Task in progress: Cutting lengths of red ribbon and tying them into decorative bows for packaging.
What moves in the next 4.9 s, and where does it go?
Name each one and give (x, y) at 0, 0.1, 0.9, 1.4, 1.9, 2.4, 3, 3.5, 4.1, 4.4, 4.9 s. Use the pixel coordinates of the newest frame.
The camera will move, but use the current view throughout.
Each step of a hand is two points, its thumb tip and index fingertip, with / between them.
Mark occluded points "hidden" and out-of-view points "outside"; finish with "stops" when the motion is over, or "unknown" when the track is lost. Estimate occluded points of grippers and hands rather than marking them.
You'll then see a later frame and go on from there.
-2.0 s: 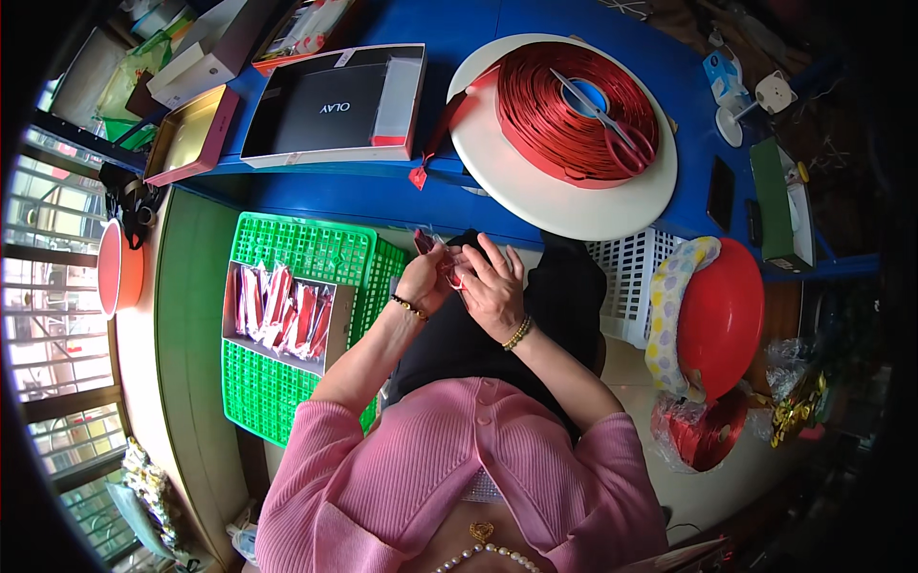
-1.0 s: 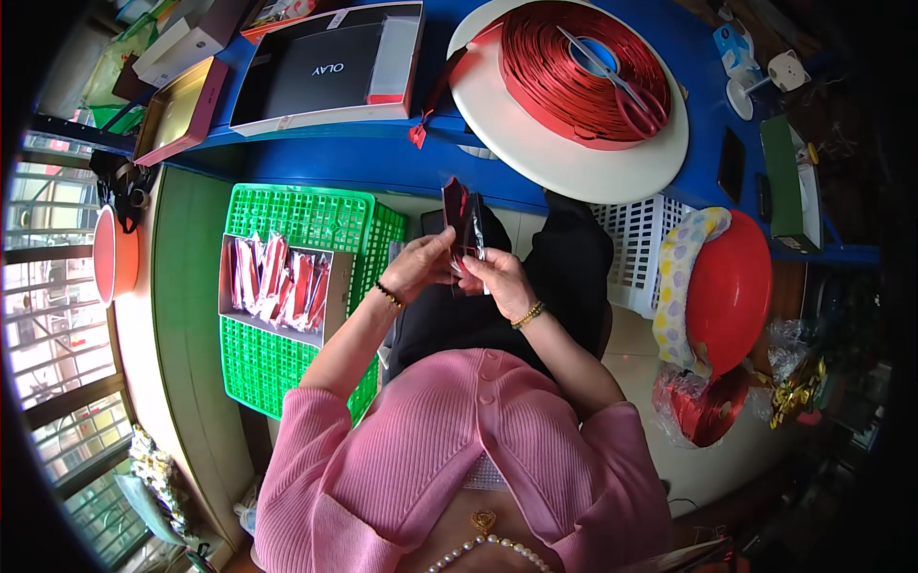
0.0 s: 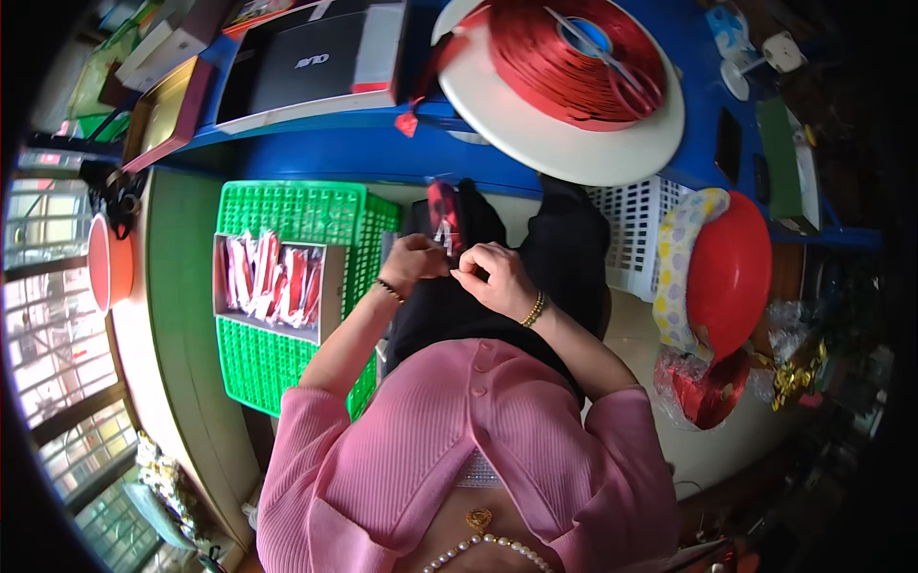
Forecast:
red ribbon bow in clear sleeve: (446, 219) (434, 227) (423, 230) (431, 221) (433, 225) (442, 228) (439, 223) (392, 227) hidden hidden hidden
large red ribbon spool: (577, 54) (577, 54) (577, 54) (577, 54) (577, 54) (577, 54) (577, 54) (577, 54) (577, 54) (577, 54) (556, 54)
left hand: (437, 249)/(435, 253) (428, 252)/(427, 257) (415, 261)/(415, 264) (418, 281)/(433, 265) (434, 270)/(431, 268) (435, 273)/(428, 276) (449, 267)/(422, 264) (389, 278)/(383, 277) (281, 244)/(264, 237) (417, 58)/(412, 45) (389, 149)/(389, 150)
right hand: (459, 266)/(473, 267) (511, 249)/(524, 250) (700, 261)/(698, 253) (455, 270)/(446, 265) (454, 264)/(457, 262) (460, 267)/(465, 269) (458, 268)/(463, 263) (567, 244)/(568, 244) (710, 263)/(719, 262) (654, 131)/(656, 114) (631, 107)/(627, 106)

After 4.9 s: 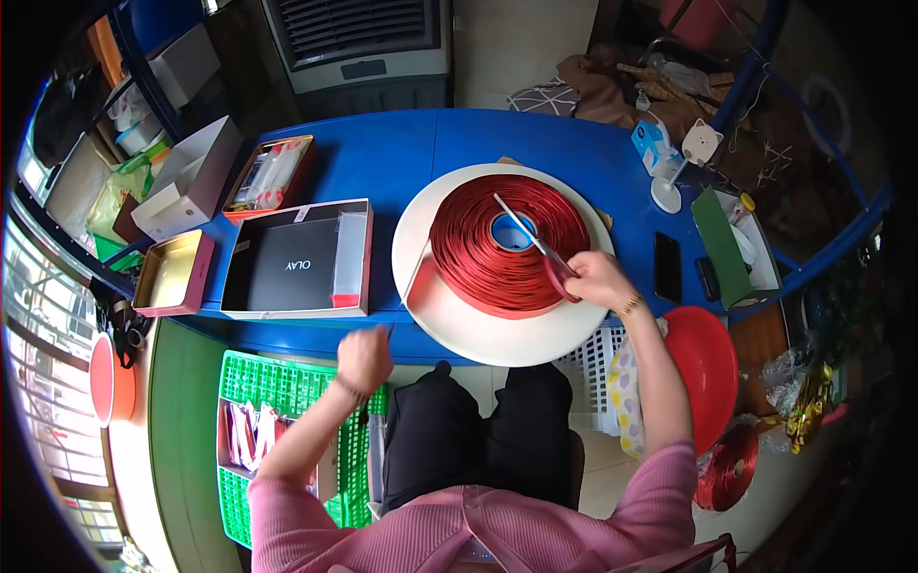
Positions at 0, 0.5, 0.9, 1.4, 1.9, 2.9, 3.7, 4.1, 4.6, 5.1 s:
red-handled scissors: (544, 249) (502, 264) (475, 256) (515, 243) (516, 243) (447, 386) (516, 251) stops
length of red bow ribbon: hidden (365, 428) (382, 347) (415, 332) (395, 340) (392, 359) (368, 361) (371, 350) (378, 370) (360, 329)
left hand: (377, 345)/(378, 346) (323, 546)/(310, 537) (393, 351)/(370, 325) (423, 347)/(410, 338) (394, 350)/(390, 350) (390, 358)/(393, 361) (370, 364)/(369, 363) (358, 332)/(363, 331) (364, 356)/(374, 342) (376, 322)/(392, 342)
right hand: (574, 283)/(571, 281) (521, 298)/(535, 287) (508, 284)/(516, 269) (546, 267)/(551, 253) (546, 267)/(552, 252) (458, 405)/(464, 403) (540, 274)/(550, 257) (392, 410)/(397, 387) (394, 384)/(397, 382) (383, 376)/(396, 321)

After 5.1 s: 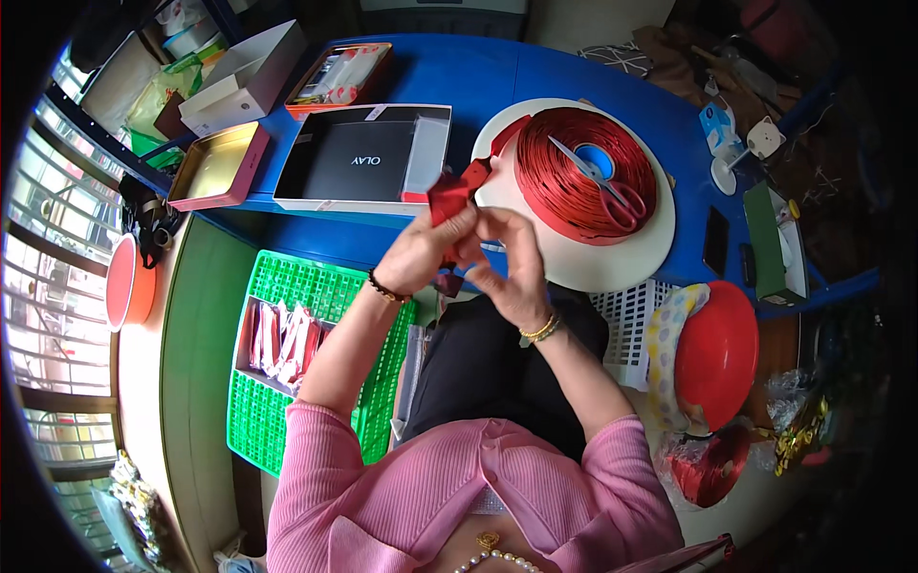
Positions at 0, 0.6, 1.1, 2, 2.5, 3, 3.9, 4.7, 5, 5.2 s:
length of red bow ribbon: (450, 218) (394, 230) (454, 225) (433, 213) (345, 192) (384, 193) (393, 214) (486, 326) (491, 365) (481, 381)
left hand: (473, 210)/(482, 235) (380, 201)/(411, 205) (482, 247)/(475, 255) (451, 233)/(457, 226) (317, 171)/(362, 178) (385, 177)/(416, 184) (397, 199)/(422, 208) (494, 326)/(502, 340) (500, 358)/(507, 354) (489, 368)/(499, 365)
right hand: (465, 269)/(485, 218) (452, 281)/(451, 272) (472, 223)/(468, 215) (452, 236)/(444, 199) (455, 291)/(444, 285) (437, 296)/(430, 266) (460, 309)/(459, 273) (501, 315)/(498, 285) (493, 342)/(490, 325) (499, 356)/(509, 324)

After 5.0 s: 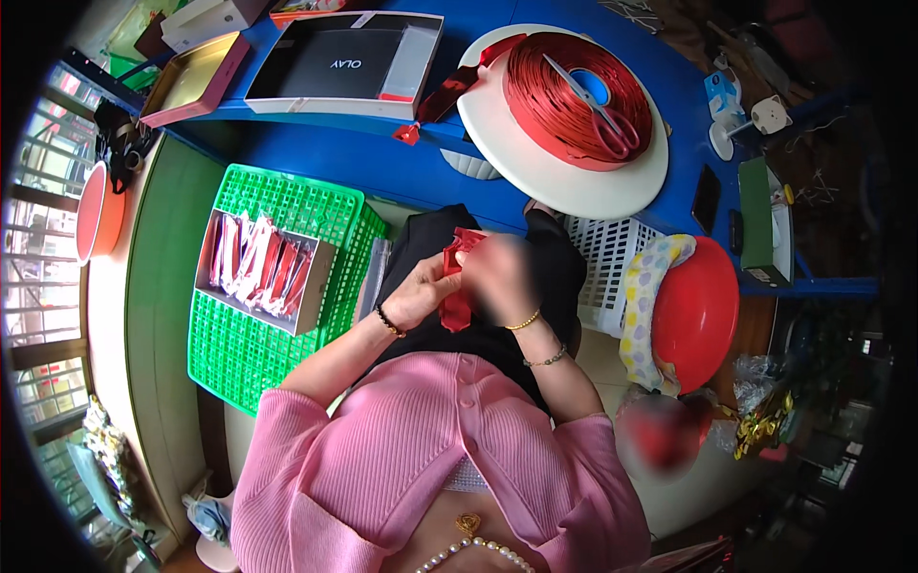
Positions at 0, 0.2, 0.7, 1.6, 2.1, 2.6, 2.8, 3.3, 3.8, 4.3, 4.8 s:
length of red bow ribbon: (458, 279) (445, 297) (444, 324) (444, 268) (440, 258) (459, 247) (445, 278) (455, 293) (452, 300) (441, 280) (439, 238)
left hand: (468, 272)/(476, 269) (456, 284)/(466, 282) (462, 301)/(471, 306) (455, 261)/(466, 253) (454, 249)/(462, 251) (460, 264)/(452, 219) (462, 272)/(464, 224) (469, 275)/(477, 287) (468, 293)/(477, 296) (452, 254)/(464, 265) (432, 207)/(450, 206)
right hand: (461, 253)/(460, 235) (468, 269)/(481, 234) (451, 288)/(443, 267) (461, 269)/(459, 261) (467, 231)/(473, 222) (467, 218)/(474, 213) (468, 238)/(468, 233) (461, 266)/(465, 253) (464, 267)/(461, 257) (459, 257)/(459, 231) (448, 255)/(441, 259)

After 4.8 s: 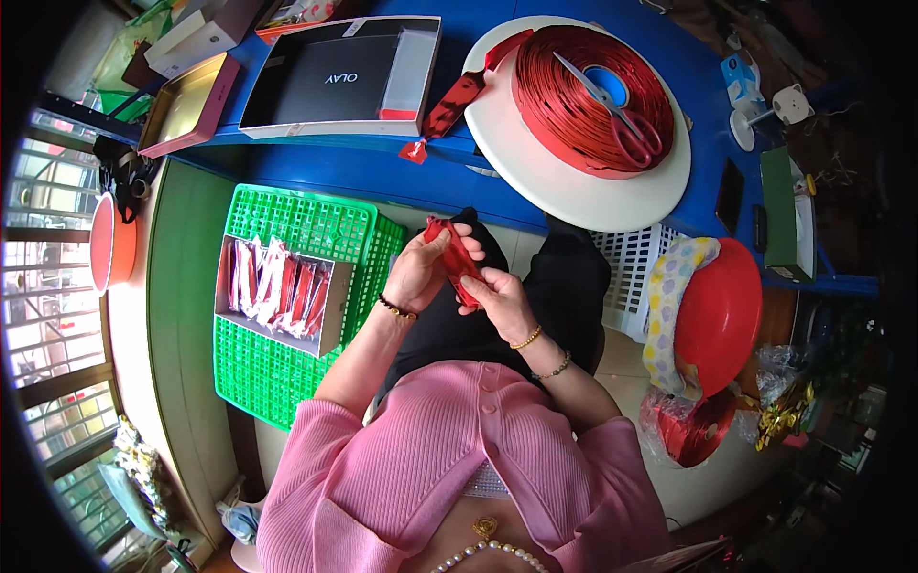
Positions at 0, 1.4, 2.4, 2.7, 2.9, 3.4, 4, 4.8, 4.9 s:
length of red bow ribbon: (455, 262) (463, 210) (484, 201) (482, 206) (487, 206) (467, 225) (449, 220) (447, 239) (447, 241)
clear plastic sleeve: hidden hidden (428, 124) (450, 159) (465, 173) (447, 188) (443, 203) (445, 229) (444, 232)
left hand: (445, 231)/(464, 228) (391, 92)/(377, 96) (409, 135)/(419, 144) (443, 171)/(453, 174) (467, 198)/(469, 199) (452, 185)/(473, 186) (458, 222)/(478, 223) (453, 233)/(473, 237) (454, 235)/(474, 238)
right hand: (465, 279)/(458, 281) (465, 230)/(474, 227) (489, 225)/(500, 222) (491, 231)/(500, 230) (492, 230)/(501, 230) (468, 258)/(478, 231) (480, 267)/(473, 255) (473, 271)/(466, 261) (473, 272)/(467, 261)

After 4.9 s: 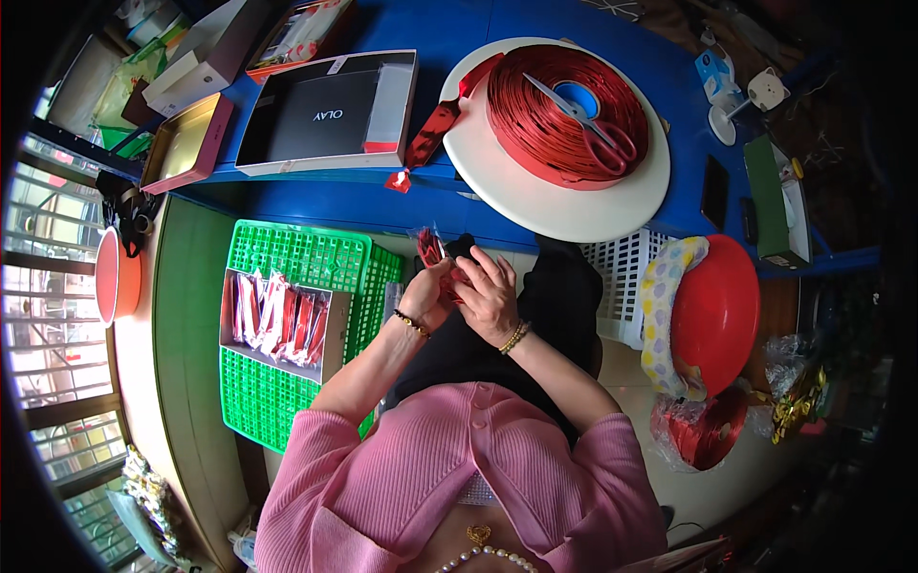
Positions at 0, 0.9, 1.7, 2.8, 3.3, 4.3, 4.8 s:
clear plastic sleeve: (435, 256) (446, 273) (447, 281) (449, 281) (449, 277) (447, 277) (442, 281)
left hand: (445, 259)/(464, 260) (441, 248)/(461, 257) (450, 303)/(447, 315) (442, 313)/(436, 312) (435, 326)/(453, 313) (431, 338)/(449, 318) (443, 331)/(443, 324)
right hand: (464, 293)/(458, 282) (461, 320)/(460, 319) (458, 338)/(461, 327) (679, 328)/(678, 330) (668, 324)/(665, 335) (467, 330)/(461, 324) (469, 327)/(468, 320)

